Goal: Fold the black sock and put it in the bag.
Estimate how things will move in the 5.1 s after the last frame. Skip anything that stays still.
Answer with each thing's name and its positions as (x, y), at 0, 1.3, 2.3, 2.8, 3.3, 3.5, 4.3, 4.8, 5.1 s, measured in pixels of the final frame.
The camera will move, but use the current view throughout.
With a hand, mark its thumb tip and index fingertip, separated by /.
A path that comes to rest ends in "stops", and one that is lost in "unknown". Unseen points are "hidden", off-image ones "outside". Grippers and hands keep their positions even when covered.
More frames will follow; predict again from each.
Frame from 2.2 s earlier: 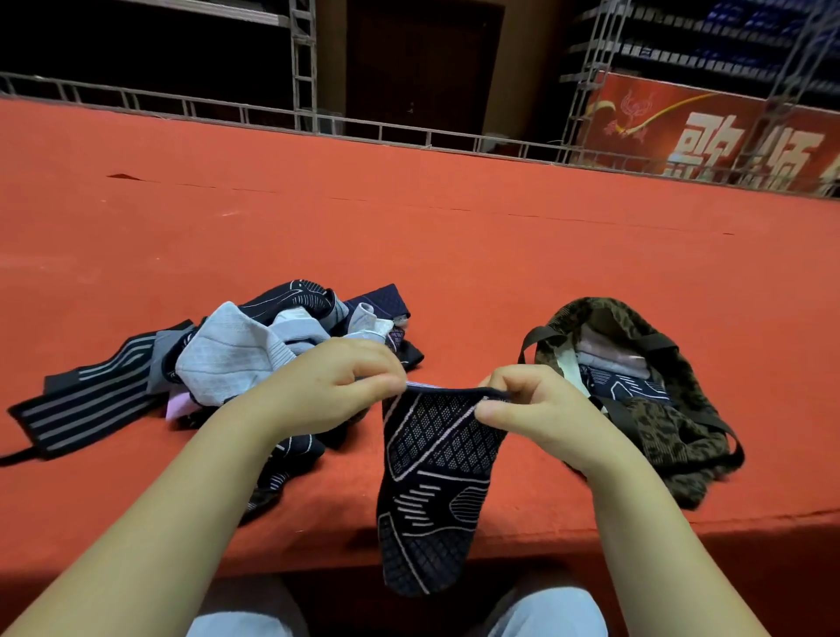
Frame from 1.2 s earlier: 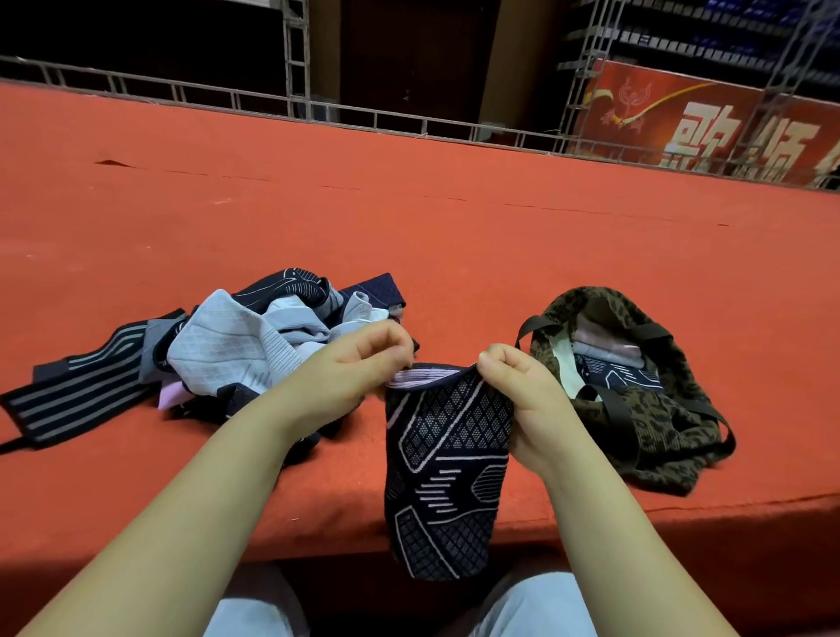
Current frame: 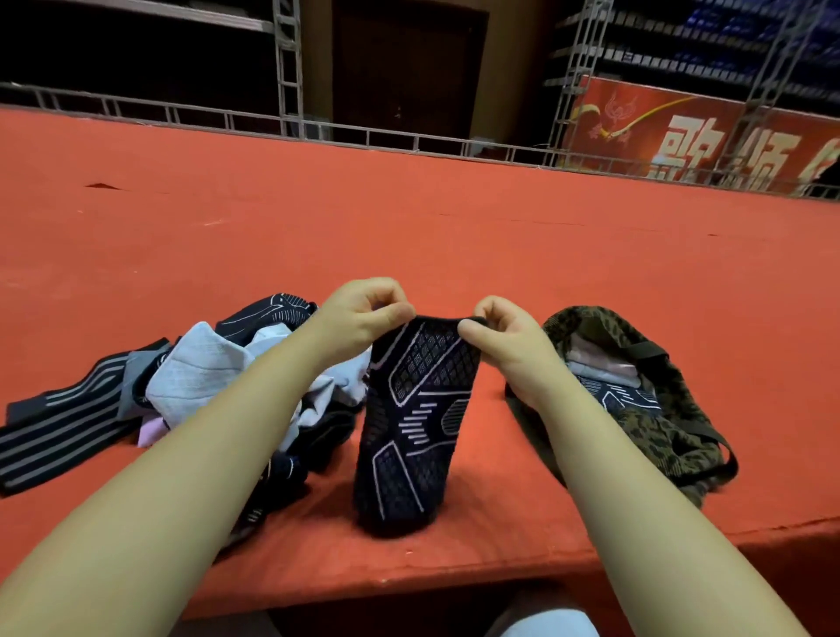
black sock with lilac pattern: (415, 420) (455, 496) (455, 491) (454, 494) (493, 462) (558, 426) (618, 383) stops
left hand: (419, 308)/(400, 320) (439, 494)/(437, 446) (439, 508)/(431, 478) (439, 463)/(416, 466) (473, 437)/(465, 439) (528, 382)/(529, 393) (613, 372)/(612, 373) (435, 452)/(436, 453) (300, 446)/(301, 448)
right hand: (454, 326)/(479, 326) (463, 449)/(477, 448) (485, 487)/(489, 494) (478, 464)/(500, 476) (520, 440)/(523, 438) (585, 412)/(602, 399) (645, 369)/(663, 370) (481, 433)/(489, 436) (361, 462)/(372, 472)

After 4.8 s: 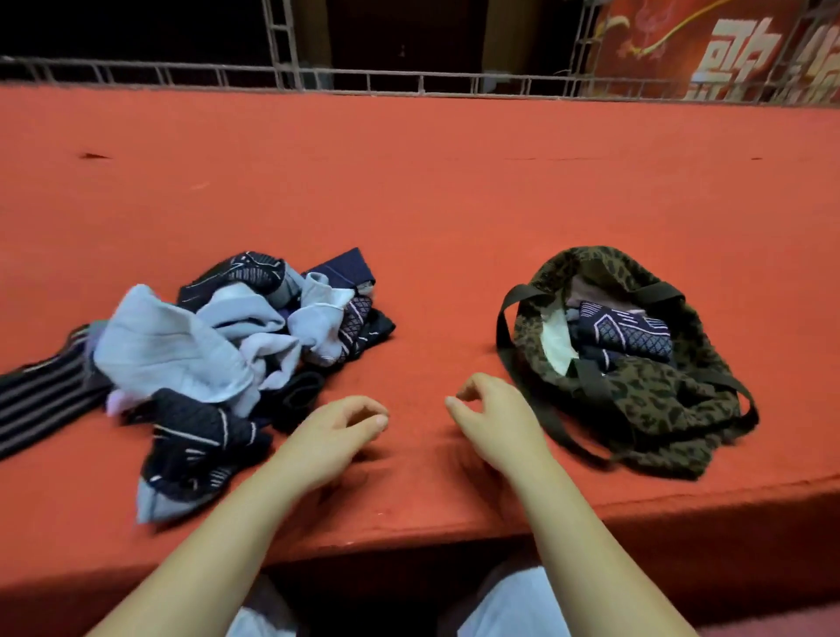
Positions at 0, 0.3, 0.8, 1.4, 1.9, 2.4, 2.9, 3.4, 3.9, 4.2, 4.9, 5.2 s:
black sock with white pattern and gray lining: (199, 449) (199, 449) (213, 469) (304, 506) (305, 497) (319, 512) (301, 540) (315, 508) (295, 524) (329, 501) (364, 429) (394, 308)
left hand: (389, 422)/(394, 422) (229, 423)/(230, 426) (219, 449)/(205, 459) (280, 462)/(285, 463) (261, 474)/(273, 460) (268, 430)/(260, 438) (307, 463)/(288, 466) (238, 406)/(248, 419) (285, 398)/(282, 360) (284, 408)/(305, 389) (347, 329)/(342, 310) (365, 265)/(366, 272)
right hand: (448, 397)/(459, 401) (312, 435)/(325, 445) (270, 429)/(278, 430) (320, 434)/(327, 445) (338, 438)/(351, 403) (308, 452)/(317, 474) (298, 449)/(288, 462) (330, 444)/(336, 467) (304, 517)/(298, 510) (355, 466)/(329, 481) (400, 334)/(392, 335) (422, 271)/(424, 273)

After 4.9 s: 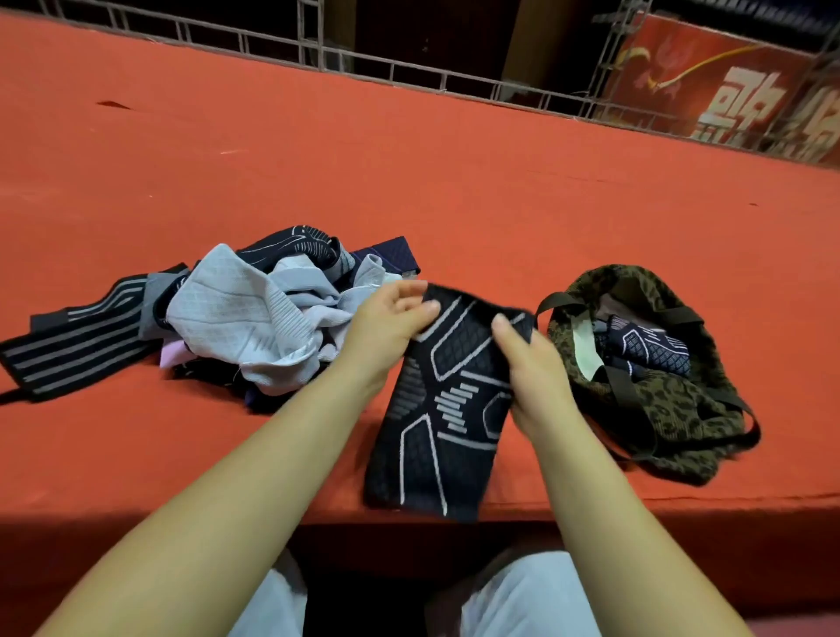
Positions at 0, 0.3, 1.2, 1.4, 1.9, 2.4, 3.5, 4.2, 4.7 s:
black sock with white pattern and gray lining: (446, 401) (485, 295) (454, 420) (456, 420) (453, 432) (447, 440) (623, 382) (639, 301) (622, 315)
left hand: (435, 308)/(434, 290) (461, 251)/(466, 258) (434, 460)/(437, 401) (432, 437)/(437, 409) (432, 409)/(437, 418) (431, 410)/(409, 427) (610, 344)/(597, 347) (636, 276)/(621, 273) (618, 288)/(601, 291)
right hand: (487, 319)/(475, 320) (515, 265)/(513, 266) (470, 385)/(473, 388) (476, 386)/(483, 379) (477, 437)/(482, 436) (468, 404)/(489, 403) (661, 392)/(665, 375) (670, 294)/(656, 292) (645, 297)/(638, 320)

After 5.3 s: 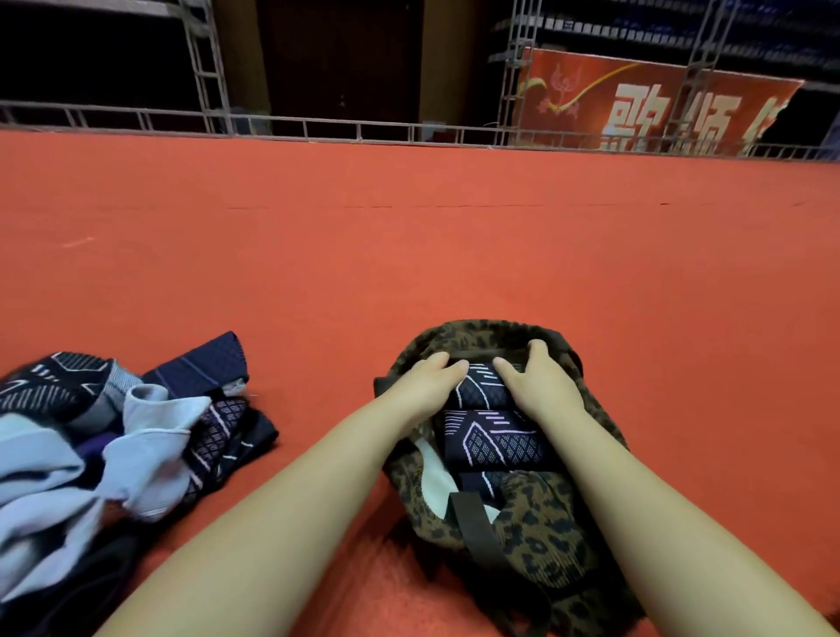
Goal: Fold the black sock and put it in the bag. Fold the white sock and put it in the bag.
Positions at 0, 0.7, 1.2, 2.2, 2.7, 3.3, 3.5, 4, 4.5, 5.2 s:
leopard-print tote bag: (505, 466) (510, 465) (494, 490) stops
left hand: (464, 357)/(452, 356) (341, 453)/(358, 460) outside outside outside outside outside (92, 485)/(95, 464) outside outside/(209, 594)
right hand: (500, 356)/(531, 347) (386, 414)/(381, 428) (77, 622)/outside outside outside outside outside outside outside/(325, 630) outside

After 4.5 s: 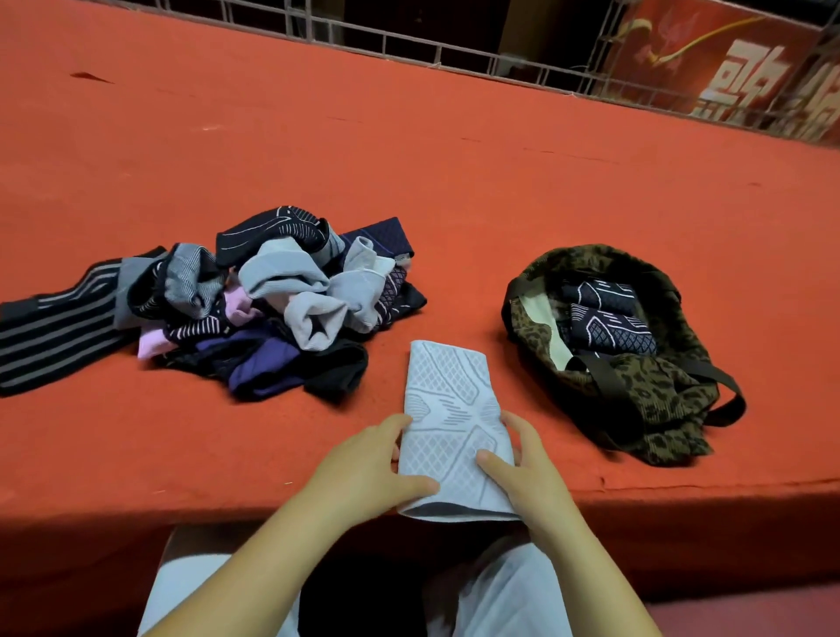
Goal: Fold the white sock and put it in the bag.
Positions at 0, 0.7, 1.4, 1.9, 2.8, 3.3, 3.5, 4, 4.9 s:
white sock with gray pattern: (455, 428) (447, 440) (482, 299) (449, 442) (449, 457) (451, 463) (457, 462) (595, 388) (594, 266)
left hand: (435, 483)/(417, 413) (424, 436)/(419, 378) (438, 329)/(446, 300) (406, 470)/(413, 433) (417, 411)/(398, 414) (433, 431)/(399, 437) (438, 421)/(413, 433) (565, 365)/(557, 338) (605, 248)/(574, 217)
right hand: (474, 457)/(493, 413) (470, 435)/(468, 410) (509, 351)/(517, 320) (475, 501)/(478, 471) (491, 435)/(498, 440) (481, 445)/(495, 453) (483, 458)/(508, 476) (651, 376)/(668, 361) (617, 258)/(606, 265)

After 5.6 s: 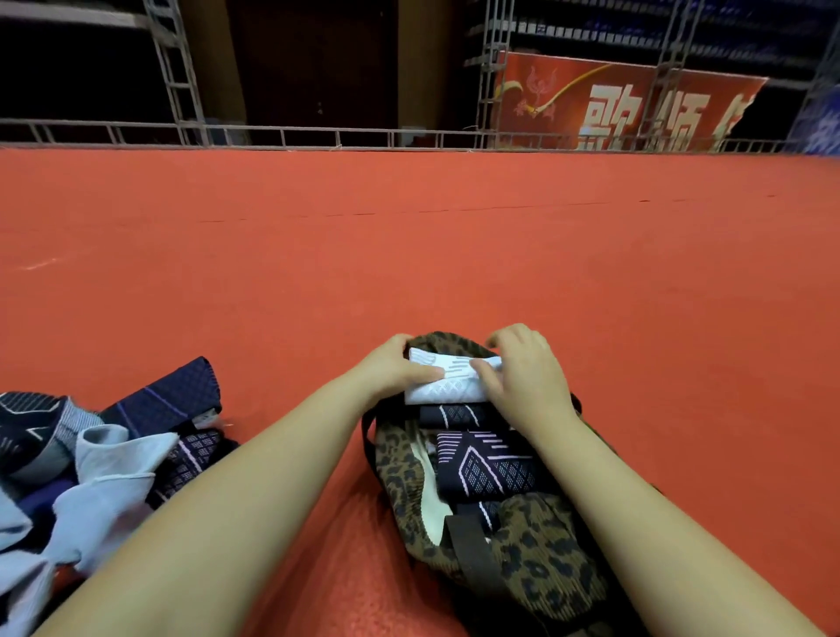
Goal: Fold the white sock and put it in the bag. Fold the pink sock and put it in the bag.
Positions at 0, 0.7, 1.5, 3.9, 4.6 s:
white sock with gray pattern: (450, 377) (442, 383) (435, 387) (233, 568) (233, 568)
pale pink sock with gray lining: (24, 584) hidden hidden outside outside
leopard-print tote bag: (499, 493) (496, 472) (495, 481) stops
left hand: (445, 375)/(431, 353) (451, 314)/(435, 315) (417, 342)/(401, 313) outside outside
right hand: (474, 359)/(487, 350) (441, 430)/(429, 401) (465, 417)/(453, 379) outside outside

